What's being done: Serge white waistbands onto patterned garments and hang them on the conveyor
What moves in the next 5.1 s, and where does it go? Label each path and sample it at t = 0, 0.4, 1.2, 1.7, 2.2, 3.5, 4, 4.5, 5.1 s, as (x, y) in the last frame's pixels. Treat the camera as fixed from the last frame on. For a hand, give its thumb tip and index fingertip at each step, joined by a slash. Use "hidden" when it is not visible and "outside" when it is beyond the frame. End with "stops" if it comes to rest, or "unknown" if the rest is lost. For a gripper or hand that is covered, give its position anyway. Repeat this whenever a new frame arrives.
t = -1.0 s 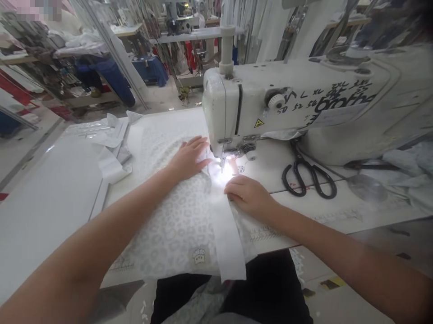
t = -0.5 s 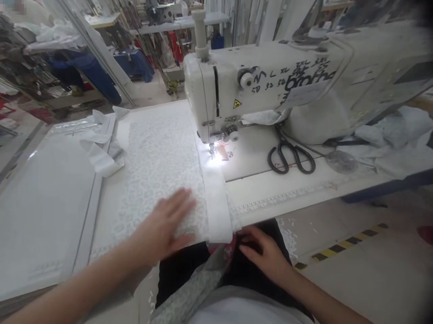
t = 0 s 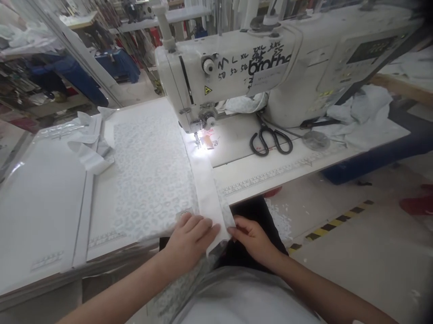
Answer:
grey leopard-print garment: (156, 178) (156, 175) (158, 173) (156, 175) (156, 175) (149, 151) (150, 145) (150, 141) (150, 139)
white waistband strip: (208, 192) (210, 188) (211, 186) (209, 184) (205, 189) (193, 155) (188, 143) (186, 135) (185, 139)
left hand: (205, 236)/(220, 227) (217, 242)/(231, 237) (225, 243)/(234, 239) (226, 243)/(232, 241) (185, 188)/(184, 170) (201, 180)/(205, 169) (197, 171)/(200, 162) (192, 157)/(196, 150) (190, 159)/(200, 155)
right hand: (228, 230)/(228, 236) (228, 243)/(233, 252) (240, 240)/(233, 247) (239, 238)/(232, 237) (229, 240)/(223, 242) (216, 192)/(213, 198) (207, 166)/(206, 172) (202, 153)/(200, 158) (206, 157)/(200, 157)

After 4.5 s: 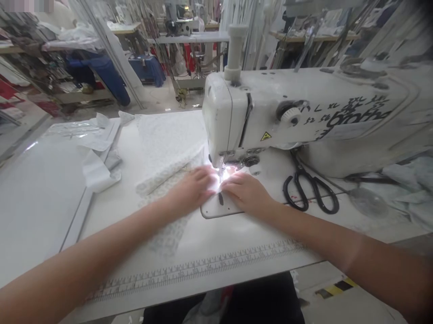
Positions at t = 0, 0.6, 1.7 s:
left hand: (216, 194)/(221, 185) (213, 198)/(226, 193) (213, 186)/(220, 179)
right hand: (227, 190)/(224, 195) (233, 199)/(224, 195) (236, 188)/(233, 182)

